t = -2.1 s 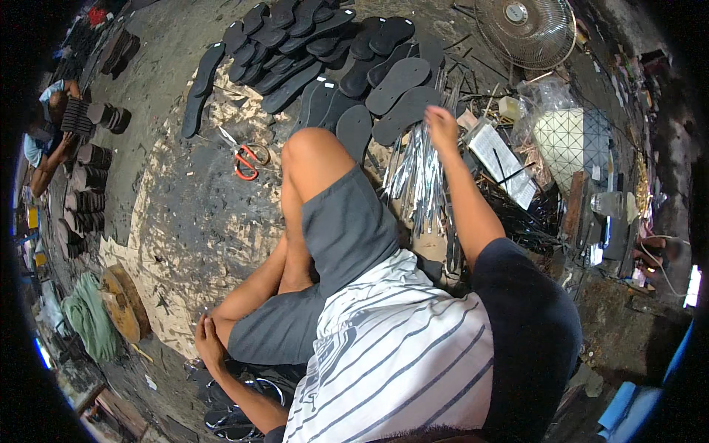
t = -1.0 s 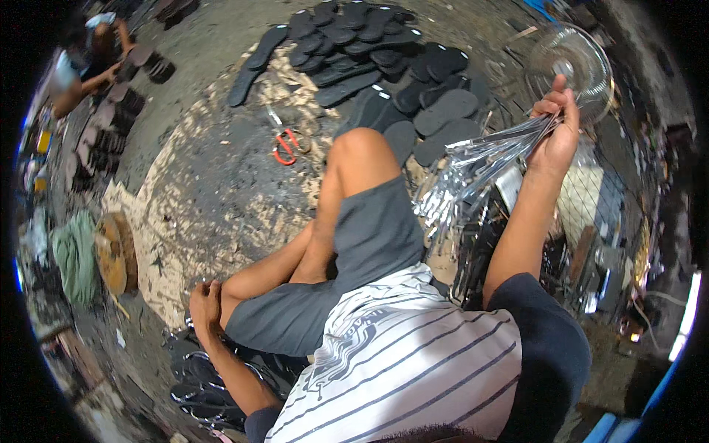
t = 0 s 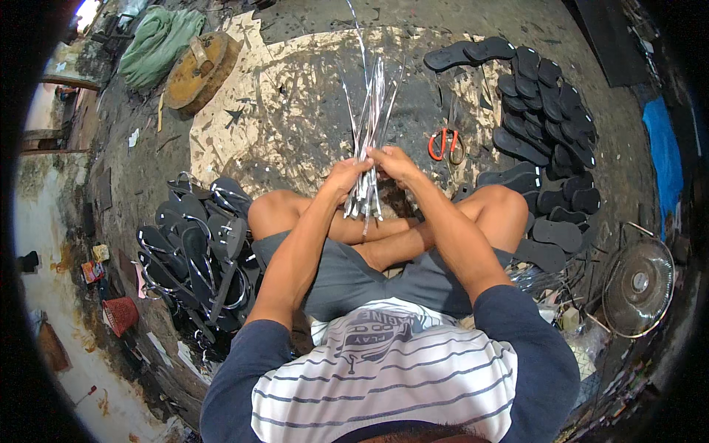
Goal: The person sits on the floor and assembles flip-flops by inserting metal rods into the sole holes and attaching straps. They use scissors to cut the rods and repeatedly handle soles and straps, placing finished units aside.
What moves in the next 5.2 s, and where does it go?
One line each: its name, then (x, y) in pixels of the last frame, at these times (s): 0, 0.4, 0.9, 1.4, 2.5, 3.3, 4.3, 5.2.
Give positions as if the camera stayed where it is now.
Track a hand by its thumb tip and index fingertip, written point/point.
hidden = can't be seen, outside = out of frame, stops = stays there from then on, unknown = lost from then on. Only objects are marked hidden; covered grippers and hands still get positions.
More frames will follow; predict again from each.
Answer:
bundle of silver strips: (371, 138) (407, 135) (436, 84) (600, 75) (372, 104) (401, 143) (437, 82) (386, 105)
second bundle of silver strips: hidden (330, 139) (338, 129) (333, 258) stops
left hand: (371, 158)/(374, 165) (338, 150)/(339, 155) (366, 150)/(328, 127) (376, 116)/(368, 116) (387, 96)/(391, 73) (395, 123)/(403, 117) (165, 125)/(184, 104) (374, 92)/(378, 62)
right hand: (369, 148)/(370, 160) (403, 121)/(404, 128) (426, 83)/(409, 83) (592, 124)/(547, 94) (366, 163)/(370, 139) (456, 90)/(451, 59) (616, 93)/(614, 83) (403, 52)/(394, 41)

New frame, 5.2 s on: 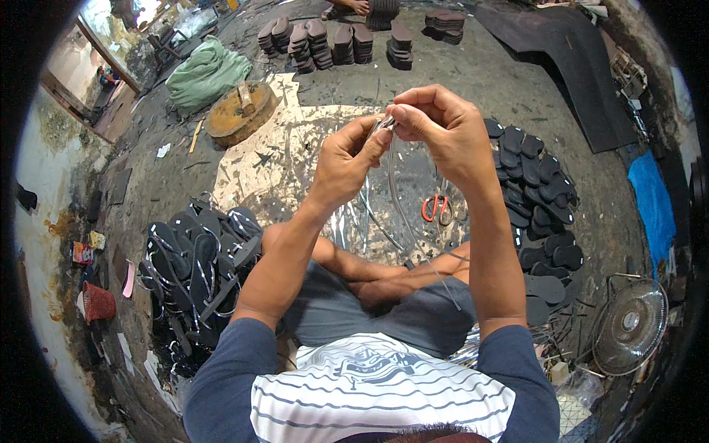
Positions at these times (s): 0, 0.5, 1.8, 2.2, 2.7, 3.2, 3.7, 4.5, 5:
orange-handled scissors: (439, 203) (439, 203) (439, 203) (439, 203) (439, 203) (439, 203) (439, 203) (436, 206) (391, 215)
bundle of silver strips: (390, 138) (373, 124) (354, 150) (366, 144) (311, 123) (313, 155) (336, 166) (335, 164) (334, 172)
left hand: (384, 133)/(388, 119) (344, 115)/(349, 114) (370, 126)/(388, 142) (360, 169)/(362, 171) (262, 103)/(278, 116) (222, 94)/(245, 108) (316, 117)/(332, 132) (350, 152)/(354, 157) (353, 164)/(357, 160)
right hand: (401, 108)/(398, 103) (400, 101)/(398, 97) (377, 114)/(363, 90) (447, 73)/(446, 68) (422, 148)/(420, 142) (378, 189)/(377, 182) (336, 184)/(337, 198) (431, 216)/(443, 207) (390, 217)/(378, 227)

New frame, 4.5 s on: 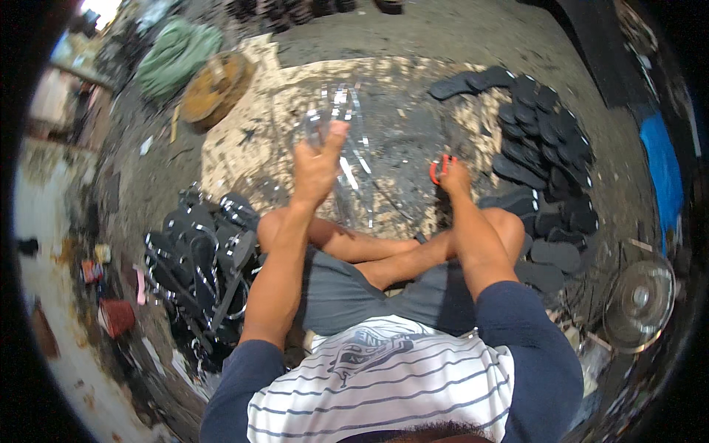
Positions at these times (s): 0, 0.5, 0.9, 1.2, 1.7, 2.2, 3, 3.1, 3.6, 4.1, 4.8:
orange-handled scissors: (443, 164) (396, 206) (388, 211) (389, 213) (397, 212) (395, 209) (436, 170) stops
bundle of silver strips: (321, 144) (325, 151) (357, 168) (359, 174) (372, 180) (370, 180) (360, 167) (374, 163) (418, 143) stops
second bundle of silver strips: (350, 138) (350, 138) (350, 138) (350, 138) (350, 138) (350, 138) (350, 138) (350, 138) (345, 139) (420, 118) (414, 131)
left hand: (338, 128)/(343, 131) (343, 143)/(349, 136) (375, 176)/(378, 147) (377, 189)/(387, 162) (386, 199)/(400, 175) (385, 202)/(402, 180) (351, 136)/(357, 141) (368, 134)/(364, 139) (350, 159)/(334, 153) (352, 108)/(343, 109) (365, 158)/(366, 158)
right hand: (439, 175)/(450, 165) (396, 211)/(382, 216) (400, 211)/(365, 224) (399, 209)/(367, 233) (402, 213)/(378, 240) (407, 209)/(382, 243) (374, 178)/(375, 173) (374, 181)/(374, 179) (396, 158)/(406, 145) (403, 139)/(400, 146) (380, 142)/(382, 151)

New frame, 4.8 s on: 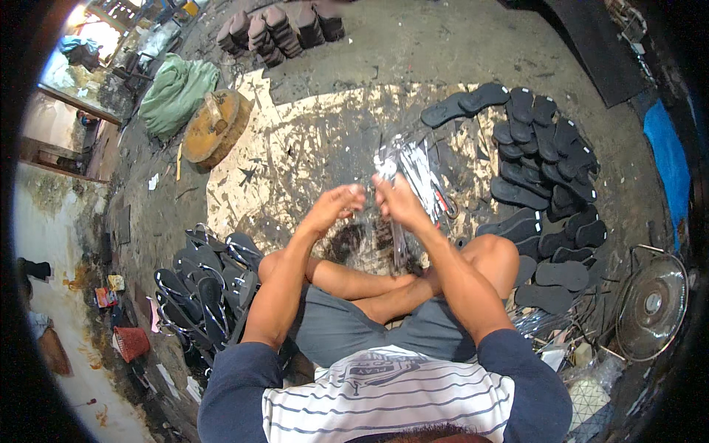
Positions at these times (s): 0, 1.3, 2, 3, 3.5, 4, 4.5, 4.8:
second bundle of silver strips: (384, 194) outside outside outside outside (207, 357) (240, 374) (274, 354)
left hand: (360, 197)/(364, 195) (334, 179)/(357, 172) (338, 179)/(359, 178) (350, 199)/(380, 186) (340, 224)/(340, 226) (196, 161)/(225, 155) (168, 185)/(201, 187) (218, 171)/(253, 173)
right hand: (375, 180)/(379, 188) (356, 158)/(348, 122) (359, 159)/(352, 143) (354, 177)/(343, 154) (457, 101)/(446, 92) (418, 191)/(414, 177) (374, 248)/(367, 232) (334, 235)/(337, 220)

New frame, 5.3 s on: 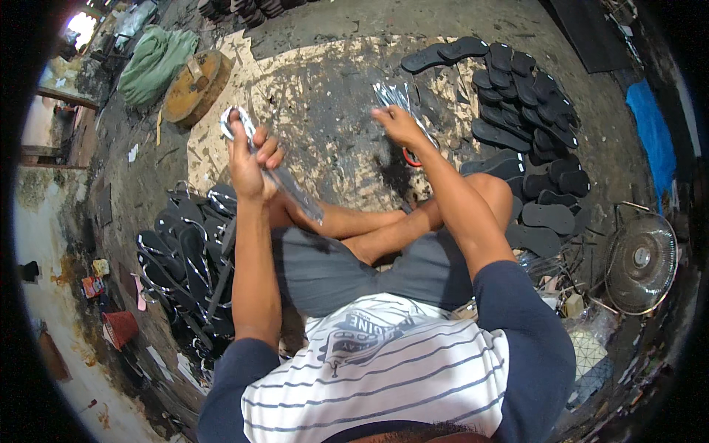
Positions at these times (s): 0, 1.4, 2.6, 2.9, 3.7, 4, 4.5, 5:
orange-handled scissors: (415, 152) (382, 140) (374, 195) (376, 188) (417, 130) (422, 113) stops
bundle of silver strips: (397, 111) (336, 124) (336, 124) (336, 124) (336, 124) (379, 123) (370, 122) (337, 132)
second bundle of silver strips: (266, 161) (290, 162) (342, 152) (346, 152) (318, 135) (338, 140) hidden hidden
black flip-flop sole: hidden hidden hidden hidden hidden (521, 64) (521, 64) (423, 116)
black flip-flop sole: hidden hidden hidden hidden hidden (498, 58) (498, 58) (390, 100)
pile of black soles: (521, 97) (521, 97) (521, 97) (521, 97) (521, 97) (542, 106) (528, 101) (496, 99)
left hand: (235, 128)/(243, 112) (303, 132)/(305, 128) (356, 167)/(364, 143) (354, 168)/(366, 141) (332, 119)/(324, 122) (366, 137)/(319, 125) (357, 150)/(321, 129) (334, 164)/(311, 143)
right hand: (370, 116)/(383, 118) (389, 144)/(401, 149) (372, 185)/(365, 214) (372, 177)/(367, 215) (413, 131)/(427, 135) (474, 106)/(485, 84) (531, 118)/(520, 92) (425, 162)/(420, 150)

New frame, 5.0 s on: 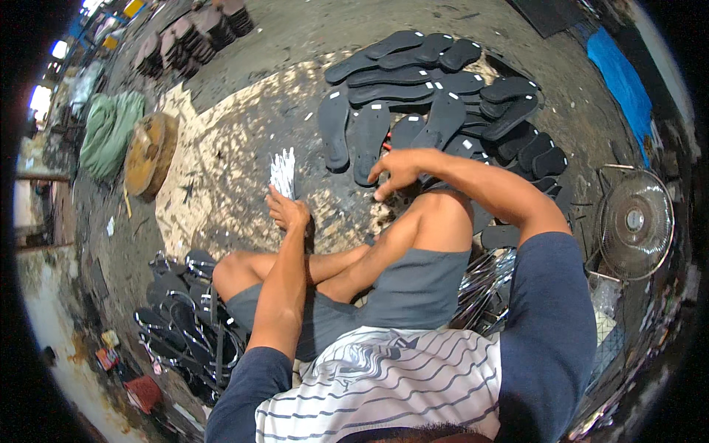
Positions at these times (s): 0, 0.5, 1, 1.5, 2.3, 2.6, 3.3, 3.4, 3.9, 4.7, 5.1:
bundle of silver strips: (285, 183) (269, 228) stops
black flip-flop sole: (370, 142) (371, 132) (228, 275) (237, 349) (237, 349) (237, 349) (237, 349) (237, 349) (278, 328) (230, 329) (220, 326)
black flip-flop sole: (333, 131) (314, 141) stops
pile of black soles: (443, 111) (399, 138) stops
thin silver strap strips: hidden hidden (313, 201) (302, 229) (278, 267) (271, 269) (271, 267) (277, 269) (295, 377) (265, 284) (265, 271)
left hand: (297, 203)/(269, 188) (287, 183)/(269, 173) (211, 250)/(201, 239) (232, 253)/(225, 232) (261, 266)/(258, 244) (262, 274)/(262, 250) (266, 271)/(268, 252) (264, 269)/(267, 252) (264, 306)/(237, 286) (254, 292)/(246, 279) (261, 287)/(243, 263)
right hand: (384, 188)/(377, 174) (352, 153)/(367, 123) (308, 196)/(312, 188) (298, 224)/(300, 217) (295, 260)/(280, 247) (284, 273)/(273, 264) (280, 275)/(276, 264) (278, 276)/(276, 265) outside (268, 290)/(270, 281) (264, 280)/(266, 270)

